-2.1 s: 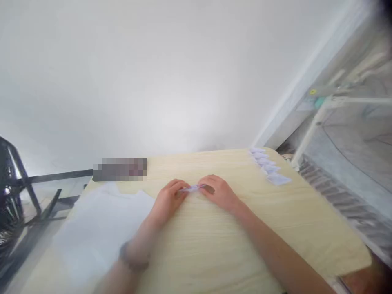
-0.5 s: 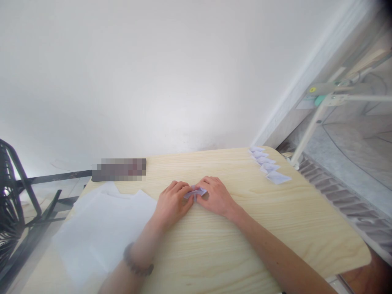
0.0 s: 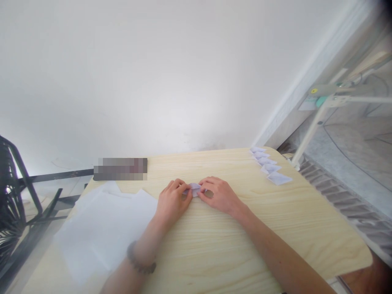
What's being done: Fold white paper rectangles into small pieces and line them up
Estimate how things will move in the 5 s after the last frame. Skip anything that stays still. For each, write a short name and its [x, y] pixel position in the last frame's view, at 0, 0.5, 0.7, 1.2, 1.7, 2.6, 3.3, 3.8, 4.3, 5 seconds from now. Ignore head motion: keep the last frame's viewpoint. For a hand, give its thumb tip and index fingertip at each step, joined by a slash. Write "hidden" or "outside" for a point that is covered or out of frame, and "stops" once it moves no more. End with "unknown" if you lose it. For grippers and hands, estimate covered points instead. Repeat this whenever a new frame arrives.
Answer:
small folded white paper piece: [195, 189] [196, 189] [195, 190] [195, 190] [194, 189] [193, 186] [192, 188] [195, 186] [248, 184] [284, 188]
left hand: [190, 192]/[191, 191] [191, 191]/[192, 190] [191, 192]/[192, 190] [192, 192]/[193, 190] [192, 193]/[194, 186] [182, 188]/[184, 185] [182, 187]/[183, 182] [183, 191]/[185, 183] [189, 193]/[194, 191] [192, 194]/[197, 193]
right hand: [201, 193]/[202, 194] [202, 191]/[195, 186] [200, 191]/[195, 187] [201, 191]/[195, 189] [200, 191]/[195, 188] [209, 185]/[202, 185] [205, 187]/[201, 185] [208, 181]/[205, 182] [265, 185]/[260, 183] [303, 190]/[299, 188]

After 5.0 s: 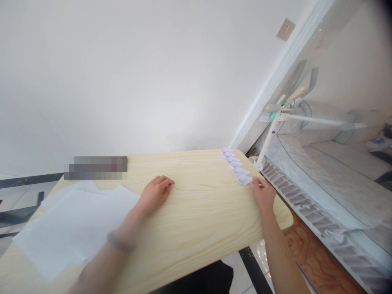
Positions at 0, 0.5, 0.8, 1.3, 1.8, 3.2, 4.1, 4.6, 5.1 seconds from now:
white paper rectangle: [105, 212] [105, 212] [105, 212] [108, 220] [100, 220] [151, 185] [154, 181] [158, 182] [164, 184]
left hand: [171, 186]/[175, 186] [173, 187]/[176, 184] [170, 193]/[175, 185] [118, 210]/[104, 195] [108, 209]/[110, 202] [126, 169]/[125, 162] [99, 179]/[100, 169] [123, 170]/[125, 162] [152, 170]/[154, 166]
right hand: [255, 179]/[254, 179] [239, 184]/[239, 178] [200, 188]/[196, 184] [175, 182]/[173, 180] [175, 183]/[173, 181] [173, 177]/[172, 167] [175, 176]/[174, 166] [179, 173]/[174, 166] [176, 177]/[175, 164]

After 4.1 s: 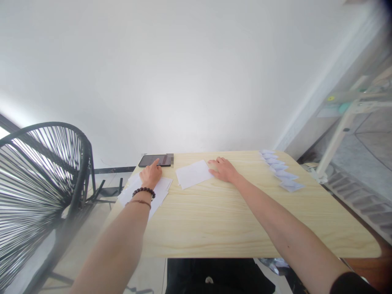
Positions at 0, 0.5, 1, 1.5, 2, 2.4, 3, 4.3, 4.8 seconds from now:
white paper rectangle: [194, 174] [196, 175] [201, 177] [204, 172] [203, 162] [205, 161] [207, 162] [206, 166] [206, 167]
left hand: [158, 167]/[158, 161] [172, 162]/[173, 157] [192, 164]/[193, 161] [199, 165]/[197, 163] [194, 160]/[194, 163] [200, 162]/[199, 159] [191, 154]/[199, 157] [202, 163]/[202, 163] [201, 164]/[202, 164]
right hand: [211, 171]/[209, 162] [214, 169]/[210, 163] [212, 172]/[211, 161] [211, 165]/[209, 158] [214, 155]/[214, 151] [214, 160]/[211, 161] [215, 162]/[209, 162] [211, 163]/[209, 162] [212, 163]/[209, 162]

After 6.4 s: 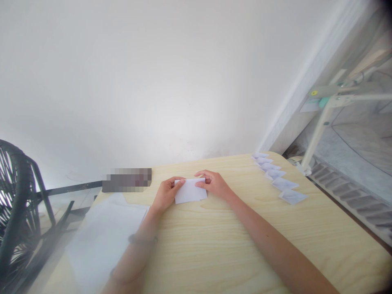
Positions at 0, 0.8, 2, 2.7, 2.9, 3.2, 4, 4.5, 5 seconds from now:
white paper rectangle: [190, 190] [192, 192] [194, 197] [195, 199] [195, 200] [195, 199] [192, 192] [197, 195] [201, 194]
left hand: [185, 181]/[187, 182] [186, 183]/[187, 182] [189, 187]/[191, 186] [190, 188]/[193, 189] [190, 189]/[192, 188] [191, 188]/[192, 189] [184, 183]/[186, 183] [192, 186]/[191, 184] [186, 186]/[186, 188]
right hand: [198, 185]/[195, 178] [199, 186]/[196, 183] [195, 187]/[194, 187] [196, 188]/[195, 189] [196, 188]/[195, 189] [199, 188]/[198, 189] [213, 174]/[212, 177] [198, 186]/[196, 187] [201, 184]/[199, 185]

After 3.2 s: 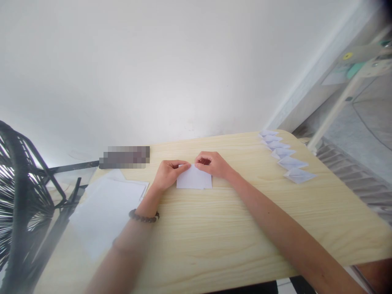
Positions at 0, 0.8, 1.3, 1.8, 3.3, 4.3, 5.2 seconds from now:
white paper rectangle: [194, 177] [191, 170] [197, 173] [202, 172] [198, 174] [193, 175] [192, 174]
left hand: [190, 166]/[191, 167] [183, 161]/[185, 161] [191, 164]/[191, 162] [185, 164]/[185, 166] [188, 165]/[189, 166] [186, 164]/[187, 160] [187, 164]/[188, 165]
right hand: [199, 166]/[197, 167] [215, 152]/[213, 155] [198, 164]/[195, 165] [201, 162]/[199, 164] [199, 163]/[196, 165] [201, 162]/[201, 167] [203, 160]/[202, 167]

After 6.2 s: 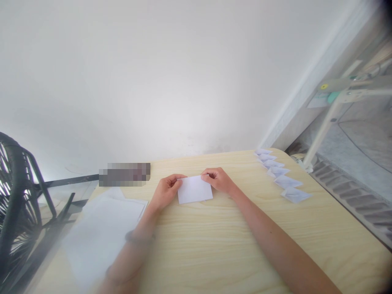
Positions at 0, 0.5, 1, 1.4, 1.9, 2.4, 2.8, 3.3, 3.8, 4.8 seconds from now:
right hand: [203, 178]/[202, 182] [199, 181]/[197, 185] [207, 173]/[207, 177] [202, 177]/[202, 181] [204, 178]/[204, 183] [200, 176]/[198, 175] [199, 178]/[197, 176] [200, 178]/[191, 176] [202, 181]/[191, 179] [200, 182]/[191, 181]

